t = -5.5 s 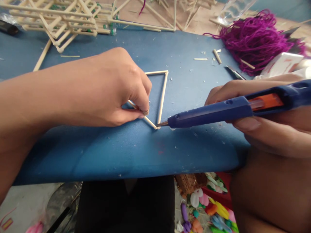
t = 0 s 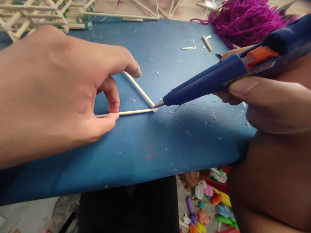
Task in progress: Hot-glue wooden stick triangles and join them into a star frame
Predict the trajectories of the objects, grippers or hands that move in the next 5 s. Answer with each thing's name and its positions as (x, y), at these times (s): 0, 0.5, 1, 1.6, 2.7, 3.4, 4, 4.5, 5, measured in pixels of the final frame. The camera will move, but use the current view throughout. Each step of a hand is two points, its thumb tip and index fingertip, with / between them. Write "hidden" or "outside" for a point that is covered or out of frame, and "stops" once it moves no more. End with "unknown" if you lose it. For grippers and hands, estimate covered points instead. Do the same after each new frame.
blue hot glue gun: hidden (238, 73) (248, 69) (266, 62) hidden outside (260, 7) (245, 21) (273, 39)
wooden stick triangle: hidden hidden hidden (119, 92) (119, 94) (119, 92) (118, 93) (115, 87) (115, 68)

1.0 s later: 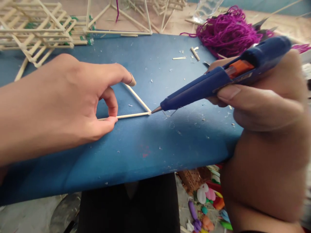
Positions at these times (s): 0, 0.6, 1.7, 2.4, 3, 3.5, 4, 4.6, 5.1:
blue hot glue gun: (220, 79) (228, 76) hidden (241, 17) (228, 32) (218, 40) (230, 60) hidden hidden
wooden stick triangle: hidden (118, 99) (118, 100) (118, 98) (116, 99) (114, 94) (114, 78) (120, 71) hidden

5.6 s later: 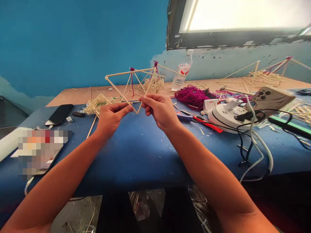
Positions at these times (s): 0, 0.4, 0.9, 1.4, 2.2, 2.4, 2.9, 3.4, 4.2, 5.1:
wooden stick triangle: (134, 86) (130, 86) (119, 84) (118, 87) (130, 96) (132, 96) (120, 88) (130, 91) (138, 90) (123, 115)
left hand: (136, 107)/(133, 107) (134, 105)/(131, 106) (125, 100)/(124, 103) (124, 103)/(124, 106) (131, 112)/(133, 116) (132, 112)/(134, 116) (126, 105)/(125, 107) (131, 110)/(131, 110) (118, 98)/(116, 115) unknown
right hand: (138, 97)/(140, 103) (142, 101)/(138, 105) (134, 113)/(133, 116) (157, 97)/(159, 92) (132, 107)/(135, 107) (140, 103)/(137, 105) (168, 84)/(166, 85) (151, 97)/(151, 98) (146, 92)/(147, 97) (129, 112)/(129, 114)

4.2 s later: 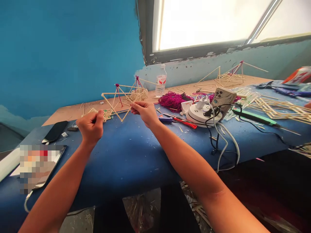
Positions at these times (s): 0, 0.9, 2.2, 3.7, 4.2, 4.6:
wooden stick triangle: (121, 103) (112, 125) (112, 123) (112, 103) (117, 107) (115, 107)
right hand: (127, 104)/(129, 108) (118, 121)/(118, 123) (118, 120)/(119, 122) (122, 105)/(123, 108) (127, 108)/(127, 110) (123, 109)/(125, 111)

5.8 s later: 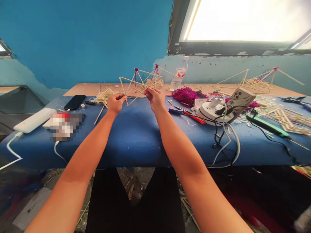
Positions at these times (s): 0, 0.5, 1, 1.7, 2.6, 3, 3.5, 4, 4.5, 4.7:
wooden stick triangle: (132, 91) (132, 91) (131, 91) (132, 92) (133, 93) (134, 92) (132, 96) (132, 97) (135, 100) (135, 101)
left hand: (126, 97)/(127, 98) (126, 97)/(127, 98) (125, 97)/(126, 98) (125, 98)/(126, 99) (128, 100)/(128, 100) (130, 101)/(130, 100) (122, 91)/(122, 93) (126, 92)/(126, 91) (133, 95)/(133, 95) (133, 95)/(134, 95)
right hand: (146, 87)/(148, 88) (147, 87)/(149, 88) (147, 88)/(148, 88) (146, 88)/(148, 89) (142, 88)/(147, 88) (144, 85)/(149, 89) (143, 86)/(147, 90) (148, 88)/(148, 88) (134, 92)/(134, 92) (135, 91)/(134, 93)

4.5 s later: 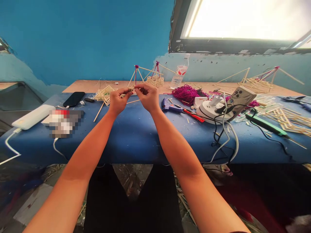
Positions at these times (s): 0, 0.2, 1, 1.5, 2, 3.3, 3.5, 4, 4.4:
wooden stick triangle: (135, 97) (135, 98) (135, 100) (132, 99) (134, 89) (138, 89) (135, 88) (112, 79) (130, 82)
right hand: (134, 90)/(134, 89) (135, 88)/(134, 90) (136, 88)/(136, 91) (132, 90)/(135, 90) (144, 82)/(146, 82) (143, 87)/(145, 86) (144, 85)/(144, 87) (157, 81)/(155, 84) (144, 83)/(147, 79)

